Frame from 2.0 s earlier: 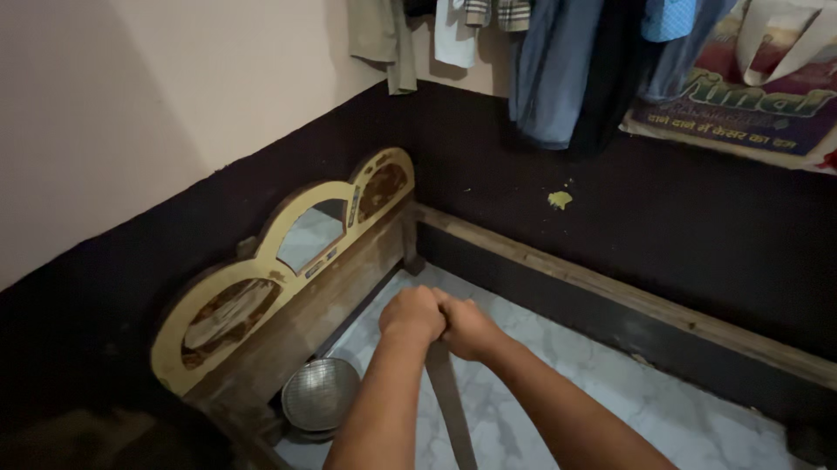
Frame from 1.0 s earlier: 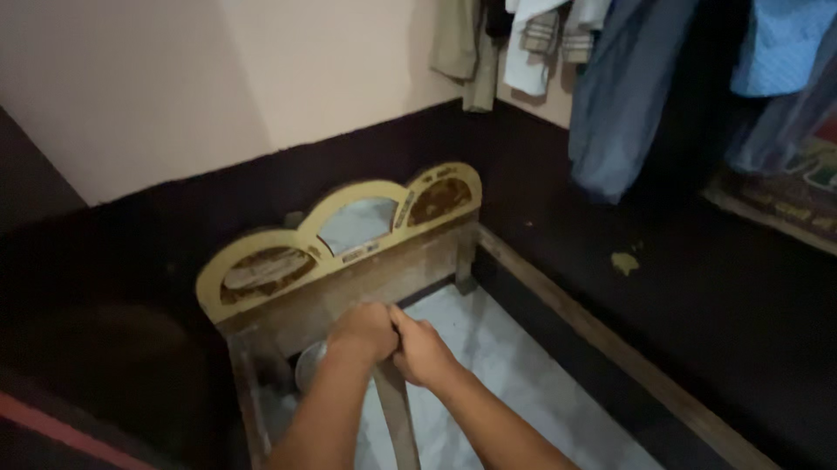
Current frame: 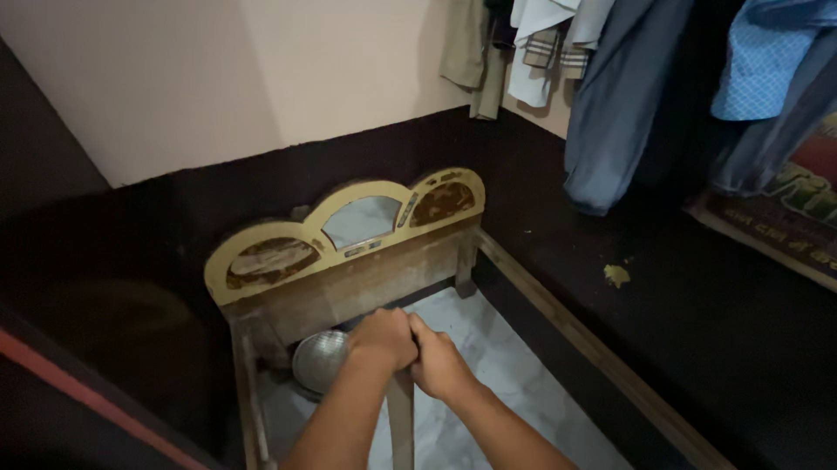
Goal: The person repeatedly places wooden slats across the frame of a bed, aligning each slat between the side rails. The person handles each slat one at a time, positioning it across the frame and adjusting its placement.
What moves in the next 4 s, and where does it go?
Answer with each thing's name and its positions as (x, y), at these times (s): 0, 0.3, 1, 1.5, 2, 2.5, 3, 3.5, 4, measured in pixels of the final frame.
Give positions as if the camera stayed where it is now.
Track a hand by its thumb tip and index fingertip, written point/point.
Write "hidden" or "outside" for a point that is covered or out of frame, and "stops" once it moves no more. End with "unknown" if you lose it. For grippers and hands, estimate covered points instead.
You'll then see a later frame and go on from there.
wooden slat: (402, 411) (393, 403) (370, 362) (379, 309) (376, 283) (344, 270) (342, 249) (351, 253) (382, 234)
left hand: (406, 346)/(401, 334) (405, 346)/(392, 333) (382, 313)/(376, 299) (392, 275)/(385, 257) (367, 228)/(352, 224) (320, 230)/(314, 224) (347, 214)/(344, 193) (379, 174)/(363, 156) (383, 246)/(357, 190)
right hand: (415, 354)/(402, 326) (402, 364)/(397, 334) (375, 333)/(378, 321) (392, 284)/(396, 272) (412, 262)/(411, 296) (364, 271)/(351, 271) (366, 225)/(347, 243) (353, 270)/(371, 239) (384, 213)/(402, 207)

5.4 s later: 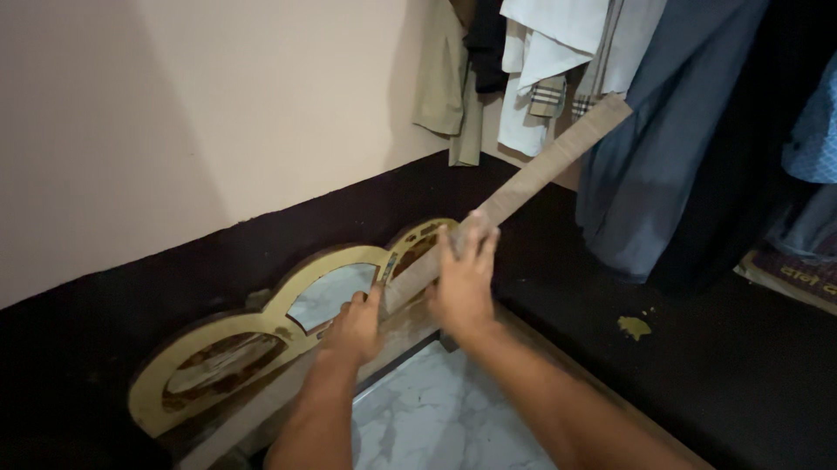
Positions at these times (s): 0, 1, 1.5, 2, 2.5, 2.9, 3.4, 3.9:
wooden slat: (399, 294) (372, 321) (363, 329) (367, 325) (369, 335) (376, 348) (376, 353) (381, 357)
left hand: (374, 338)/(377, 286) (341, 357)/(342, 323) (342, 350)/(345, 328) (353, 352)/(346, 332) (363, 355)/(357, 339) (370, 367)/(364, 351) (372, 372)/(366, 359) (377, 375)/(371, 364)
right hand: (435, 294)/(448, 231) (404, 329)/(396, 297) (400, 326)/(396, 299) (397, 318)/(385, 299) (394, 340)/(380, 314) (398, 351)/(386, 324) (397, 357)/(383, 331) (404, 364)/(390, 341)

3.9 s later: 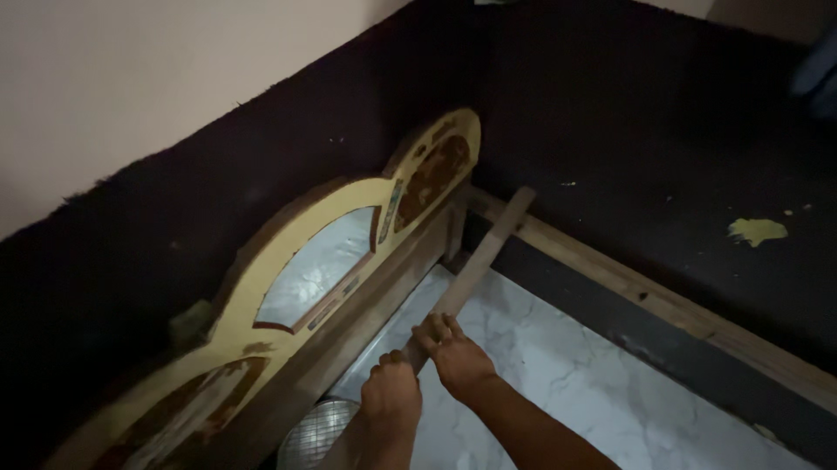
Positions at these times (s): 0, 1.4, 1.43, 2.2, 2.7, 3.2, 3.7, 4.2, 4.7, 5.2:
wooden slat: (412, 355) (412, 364) (413, 363) (418, 358) (421, 365) (418, 361) (408, 374) (397, 391) (398, 389) (387, 384)
left hand: (412, 379)/(399, 366) (407, 375)/(404, 369) (408, 373)/(404, 369) (408, 372)/(404, 369) (412, 379)/(409, 378) (410, 381)/(408, 378) (409, 381)/(406, 382) (390, 414)/(377, 398) (387, 412)/(378, 407) (374, 410)/(367, 397)
right hand: (449, 361)/(419, 329) (453, 363)/(423, 334) (451, 362)/(423, 333) (446, 360)/(433, 340) (450, 367)/(431, 345) (435, 369)/(420, 340) (424, 376)/(411, 361) (417, 380)/(406, 361) (416, 380)/(404, 356) (412, 369)/(398, 349)

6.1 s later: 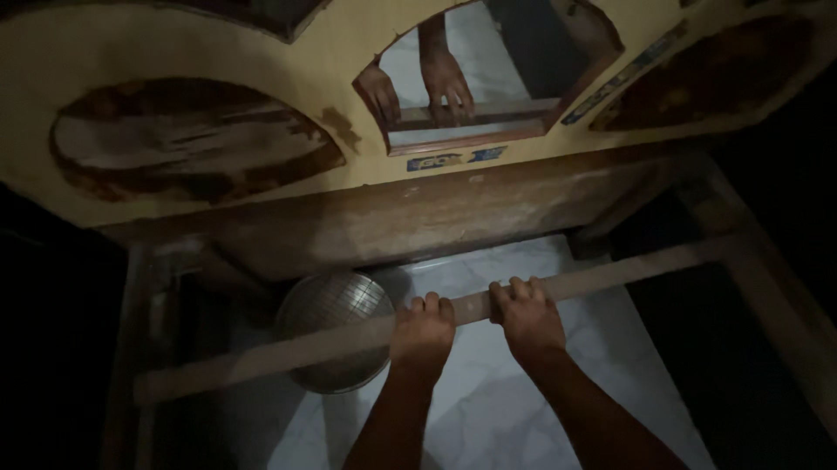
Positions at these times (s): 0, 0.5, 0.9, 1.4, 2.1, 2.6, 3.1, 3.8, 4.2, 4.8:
wooden slat: (464, 311) (465, 312) (466, 306) (461, 301) (456, 306) (452, 310) (468, 297) (500, 329) stops
left hand: (440, 319)/(439, 305) (443, 323)/(443, 303) (442, 316)/(439, 300) (433, 310)/(433, 299) (427, 339)/(427, 299) (408, 366)/(423, 311) (363, 375)/(370, 317) (390, 328)/(371, 258) (485, 359)/(449, 255) unknown
right hand: (497, 317)/(494, 281) (510, 317)/(498, 283) (503, 318)/(495, 279) (490, 313)/(488, 280) (471, 340)/(466, 295) (461, 352)/(457, 303) (421, 366)/(410, 314) (406, 335)/(406, 271) (501, 347)/(507, 252) unknown

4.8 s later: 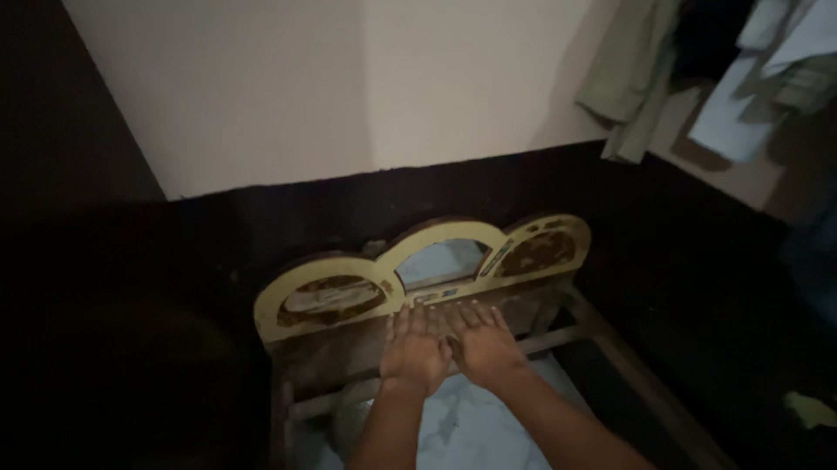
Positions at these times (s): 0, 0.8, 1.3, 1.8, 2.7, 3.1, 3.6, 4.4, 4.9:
left hand: (444, 341)/(429, 308) (434, 365)/(415, 315) (483, 418)/(457, 355) outside/(518, 421) outside/(496, 442) outside/(324, 419) outside/(81, 458) outside outside
right hand: (452, 342)/(452, 310) (444, 361)/(448, 322) (498, 415)/(499, 362) outside/(585, 418) outside/(554, 442) outside/(422, 420) outside outside outside

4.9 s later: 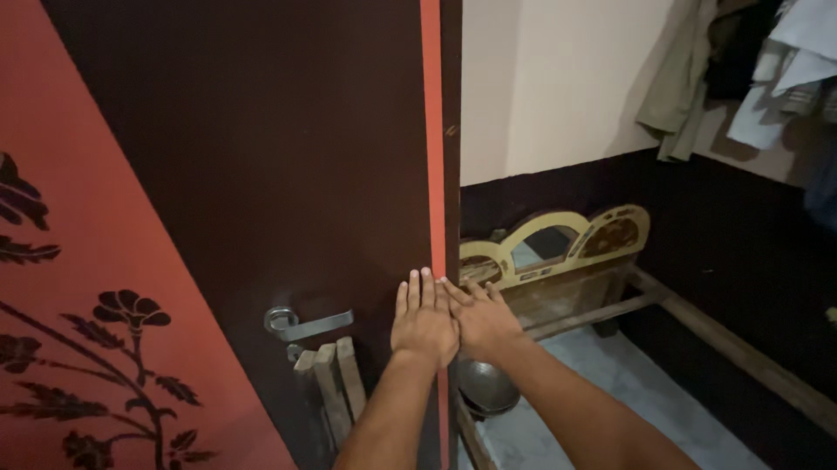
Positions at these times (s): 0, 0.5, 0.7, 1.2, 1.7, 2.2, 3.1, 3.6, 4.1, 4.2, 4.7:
wooden slat: (358, 407) (358, 407) (358, 407) (358, 407) (358, 407) outside outside outside outside outside outside
left hand: (450, 316)/(435, 277) (432, 354)/(416, 314) (425, 380)/(404, 337) (372, 415)/(353, 364) (343, 420)/(325, 363) (352, 413)/(345, 351) (376, 414)/(372, 352) (415, 429)/(406, 362) (445, 428)/(440, 387) (447, 436)/(447, 407) outside/(499, 442)
right hand: (456, 334)/(446, 295) (443, 350)/(431, 309) (432, 373)/(424, 331) (384, 404)/(381, 355) (371, 412)/(372, 359) (370, 407)/(367, 348) (403, 410)/(402, 360) (425, 406)/(415, 371) (457, 430)/(451, 398) (465, 435)/(461, 406) outside/(524, 442)

